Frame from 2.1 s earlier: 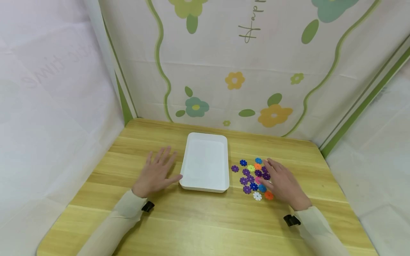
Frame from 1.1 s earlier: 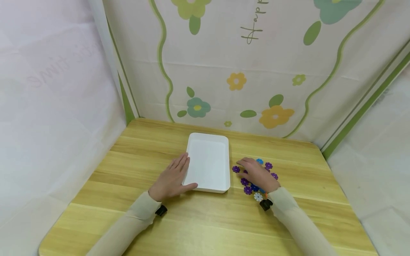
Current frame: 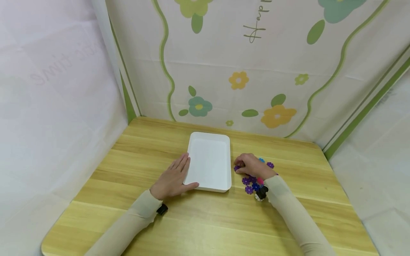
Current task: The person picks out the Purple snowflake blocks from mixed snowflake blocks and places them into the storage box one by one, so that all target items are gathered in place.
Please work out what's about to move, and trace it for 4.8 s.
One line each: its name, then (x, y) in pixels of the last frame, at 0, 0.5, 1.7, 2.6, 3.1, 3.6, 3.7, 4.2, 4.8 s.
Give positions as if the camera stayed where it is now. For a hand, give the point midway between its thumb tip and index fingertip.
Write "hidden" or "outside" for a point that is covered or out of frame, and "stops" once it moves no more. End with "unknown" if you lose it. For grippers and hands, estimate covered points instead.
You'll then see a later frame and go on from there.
purple snowflake block: (237, 169) (239, 170) (224, 160) (198, 170) (195, 175) stops
right hand: (235, 170) (238, 170) (225, 158) (199, 167) (195, 173) (199, 173) (202, 172) (223, 168) (250, 181)

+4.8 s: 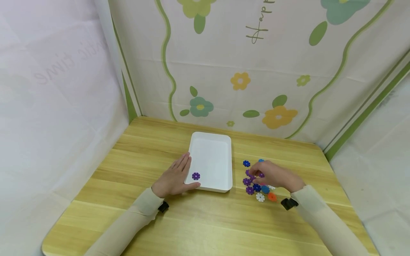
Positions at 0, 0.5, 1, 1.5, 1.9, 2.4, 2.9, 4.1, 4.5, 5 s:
purple snowflake block: (250, 191) (250, 191) (249, 190) (248, 188) (244, 175) (227, 166) (206, 163) (198, 167) stops
right hand: (252, 181) (251, 192) (249, 193) (250, 190) (246, 176) (228, 167) (207, 163) (197, 166) (203, 164) (225, 163)

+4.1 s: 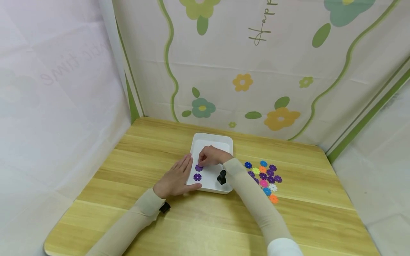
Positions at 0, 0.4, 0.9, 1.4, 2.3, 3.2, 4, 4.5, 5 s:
purple snowflake block: (248, 183) (248, 183) (248, 183) (248, 183) (248, 183) (248, 172) (232, 157) (211, 158) (201, 159)
right hand: (199, 167) (205, 165) (226, 164) (246, 178) (248, 185) (250, 172) (233, 156) (212, 156) (201, 157)

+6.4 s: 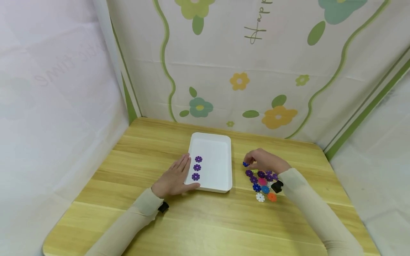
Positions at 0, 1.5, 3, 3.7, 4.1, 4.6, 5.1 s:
purple snowflake block: (249, 174) (250, 172) (220, 148) (202, 149) (200, 150) stops
right hand: (246, 167) (249, 174) (222, 147) (203, 148) (201, 150) (207, 149) (233, 155)

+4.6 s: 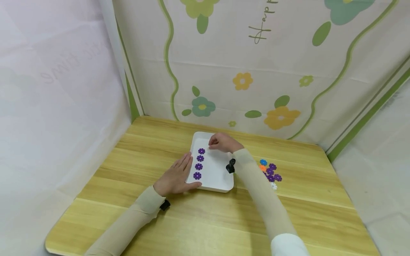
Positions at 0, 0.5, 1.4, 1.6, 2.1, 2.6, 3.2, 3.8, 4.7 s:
purple snowflake block: (255, 180) (255, 180) (255, 180) (254, 180) (254, 179) (253, 178) (253, 175) (244, 157) (214, 140)
right hand: (209, 148) (235, 155) (255, 182) (254, 183) (255, 182) (253, 182) (254, 178) (245, 157) (215, 140)

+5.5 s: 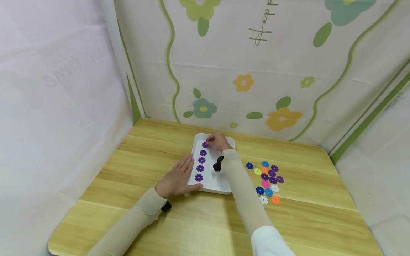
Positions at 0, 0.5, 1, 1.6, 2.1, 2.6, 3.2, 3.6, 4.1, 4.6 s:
purple snowflake block: (280, 179) (280, 179) (280, 179) (280, 179) (280, 179) (280, 179) (281, 179) (281, 173) (264, 165) (234, 168)
right hand: (206, 143) (207, 145) (230, 146) (276, 168) (283, 179) (280, 181) (283, 179) (283, 172) (266, 164) (234, 167)

